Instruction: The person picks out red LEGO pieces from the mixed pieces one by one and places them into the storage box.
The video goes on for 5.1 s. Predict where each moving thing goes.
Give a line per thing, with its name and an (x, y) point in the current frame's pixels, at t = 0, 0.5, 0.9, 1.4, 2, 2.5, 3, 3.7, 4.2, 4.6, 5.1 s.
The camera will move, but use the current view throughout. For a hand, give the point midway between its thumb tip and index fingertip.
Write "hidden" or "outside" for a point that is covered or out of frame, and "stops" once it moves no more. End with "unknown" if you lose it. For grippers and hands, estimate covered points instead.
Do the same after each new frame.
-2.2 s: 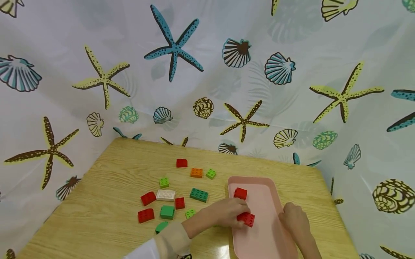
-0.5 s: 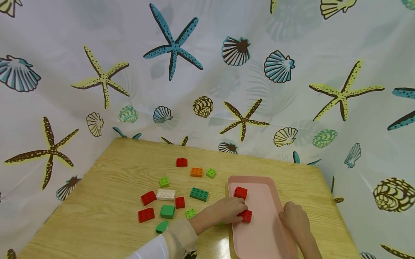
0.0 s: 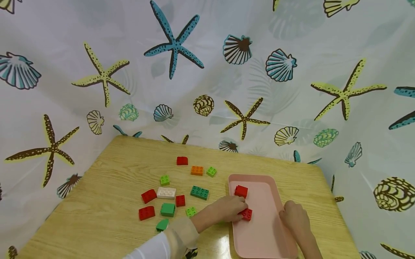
left hand: (242, 209) (243, 210) (243, 210) (244, 210) (247, 207) (243, 200) (234, 196) (222, 194) (212, 193) (207, 193) (200, 192)

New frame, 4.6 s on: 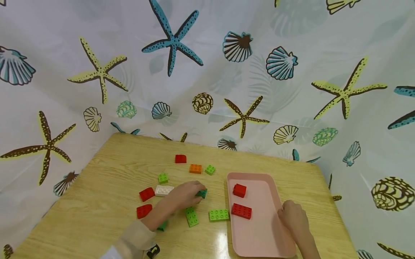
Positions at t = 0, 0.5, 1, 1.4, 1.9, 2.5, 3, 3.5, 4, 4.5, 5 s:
small square red LEGO brick: (179, 198) (179, 198) (179, 198) (179, 198) (180, 198) (179, 198) (180, 198) (182, 197) (185, 198) (191, 200) (197, 202)
left hand: (205, 191) (198, 190) (194, 191) (190, 192) (188, 194) (186, 196) (186, 196) (189, 195) (192, 195) (197, 196) (203, 198)

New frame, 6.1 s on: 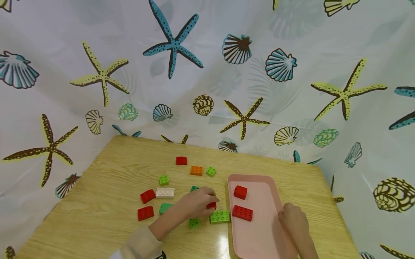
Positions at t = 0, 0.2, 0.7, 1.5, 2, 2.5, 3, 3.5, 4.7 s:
small square red LEGO brick: (211, 206) (215, 206) (224, 211) (234, 218) (238, 224) (243, 229) (244, 234) (242, 236) (243, 238)
left hand: (217, 202) (220, 201) (229, 208) (238, 215) (243, 220) (247, 225) (248, 230) (247, 233) (248, 237)

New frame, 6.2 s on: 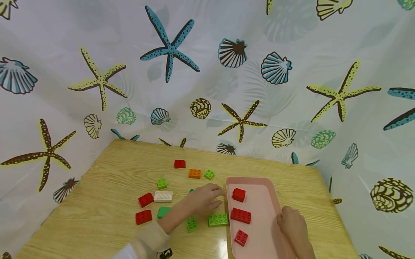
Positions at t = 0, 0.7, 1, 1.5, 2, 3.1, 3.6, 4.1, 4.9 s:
left hand: (224, 196) (211, 188) (206, 187) (199, 182) (195, 180) (190, 176) (189, 172) (187, 167) (187, 162)

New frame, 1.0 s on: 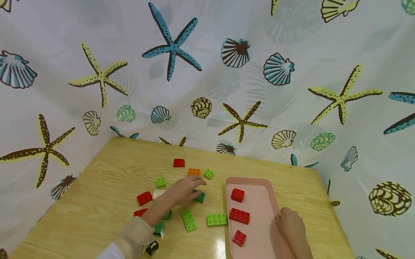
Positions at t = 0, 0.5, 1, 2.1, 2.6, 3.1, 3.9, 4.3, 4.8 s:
left hand: (205, 186) (198, 181) (194, 180) (189, 175) (188, 171) (186, 166) (186, 161) stops

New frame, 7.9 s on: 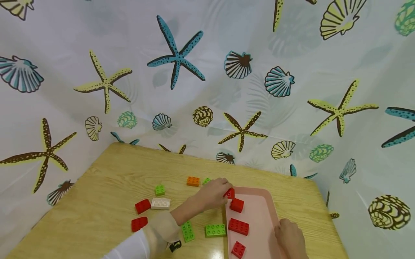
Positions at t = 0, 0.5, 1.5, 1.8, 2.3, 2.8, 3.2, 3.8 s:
curved red LEGO brick: (230, 194) (238, 203) (252, 230) (254, 235) (256, 241) (257, 245) (257, 247) (260, 248)
left hand: (229, 190) (237, 201) (252, 225) (254, 230) (255, 234) (256, 238) stops

